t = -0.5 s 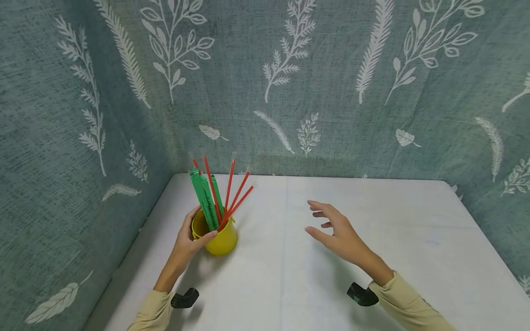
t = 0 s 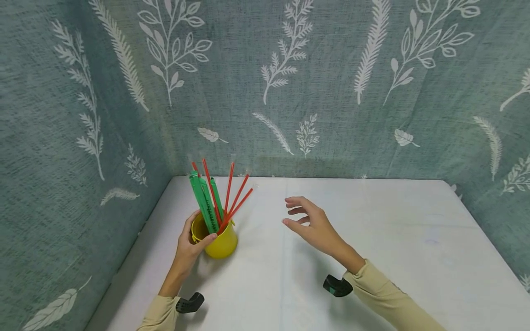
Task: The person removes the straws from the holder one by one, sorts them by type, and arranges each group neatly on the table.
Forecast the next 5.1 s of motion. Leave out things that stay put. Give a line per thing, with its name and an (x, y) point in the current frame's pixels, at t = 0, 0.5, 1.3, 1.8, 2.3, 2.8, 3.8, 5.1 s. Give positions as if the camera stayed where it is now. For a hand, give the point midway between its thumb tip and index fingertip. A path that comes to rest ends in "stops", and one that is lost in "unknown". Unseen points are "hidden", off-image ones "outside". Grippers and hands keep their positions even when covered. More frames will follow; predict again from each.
red wrapped straw: (234, 211) (234, 211) (234, 211) (234, 211) (233, 210) (239, 204) (268, 190) (265, 212)
right hand: (277, 210) (258, 207) (237, 206) (231, 207) (230, 205) (237, 197) (273, 176) (265, 184)

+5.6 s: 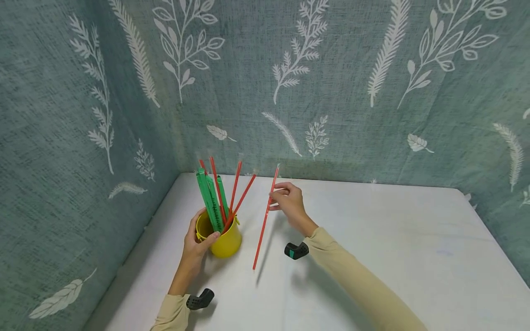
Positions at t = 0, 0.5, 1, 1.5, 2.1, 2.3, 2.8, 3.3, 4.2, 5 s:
red wrapped straw: (266, 218) (262, 228) (263, 232) (264, 232) (273, 234) stops
right hand: (265, 190) (259, 197) (262, 205) (262, 206) (262, 202) (263, 198) (264, 195) (256, 194) (241, 196) (236, 199)

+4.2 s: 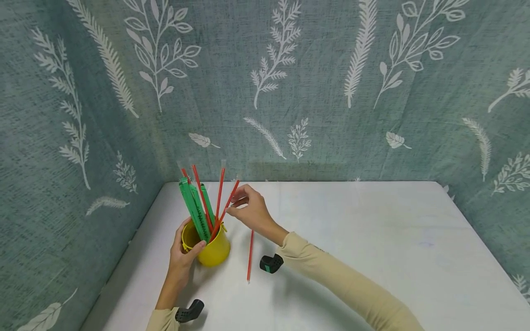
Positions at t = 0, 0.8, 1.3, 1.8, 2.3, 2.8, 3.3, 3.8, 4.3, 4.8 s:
red wrapped straw: (224, 211) (222, 213) (221, 212) (222, 207) (228, 201) (241, 196) (256, 187) (263, 195) (268, 203) (271, 214)
right hand: (224, 202) (219, 205) (218, 203) (222, 194) (228, 189) (243, 183) (256, 174) (264, 177) (267, 180) (268, 185)

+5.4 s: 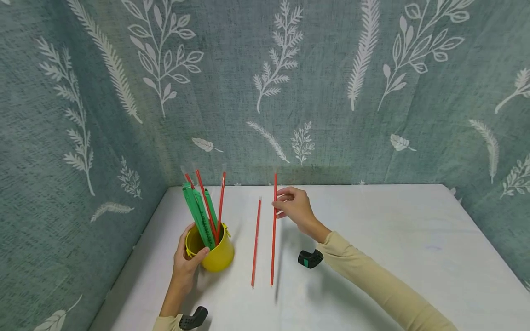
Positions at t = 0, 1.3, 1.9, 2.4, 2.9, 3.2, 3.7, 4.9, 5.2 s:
red wrapped straw: (274, 229) (266, 239) (268, 241) stops
right hand: (267, 197) (263, 213) (263, 216) (262, 209) (257, 202) (253, 197) (239, 196) (216, 201) (216, 204)

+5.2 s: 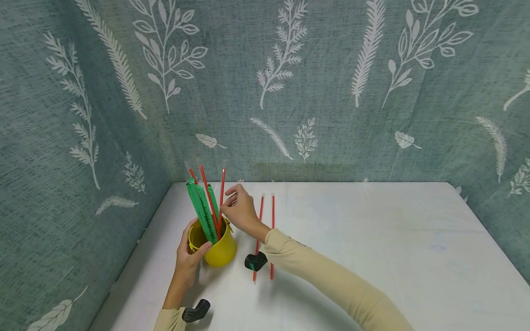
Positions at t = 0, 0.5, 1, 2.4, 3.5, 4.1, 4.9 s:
red wrapped straw: (221, 204) (222, 203) (227, 199) (240, 184) (266, 193) (277, 200) (285, 214)
right hand: (218, 200) (217, 199) (220, 196) (238, 173) (260, 177) (270, 183) (278, 193)

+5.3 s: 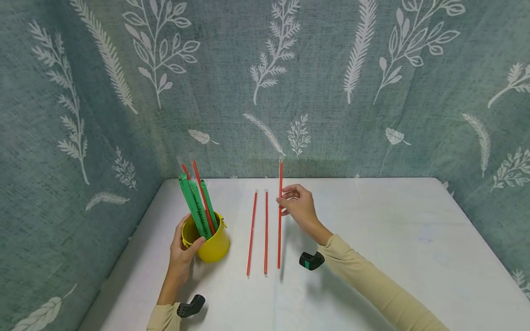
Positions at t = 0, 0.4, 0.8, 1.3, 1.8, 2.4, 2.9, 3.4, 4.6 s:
red wrapped straw: (280, 215) (279, 227) (279, 230) (278, 232) (276, 234) stops
right hand: (272, 195) (271, 205) (271, 209) (271, 210) (268, 212) (269, 217) (270, 218) (269, 214) (247, 190)

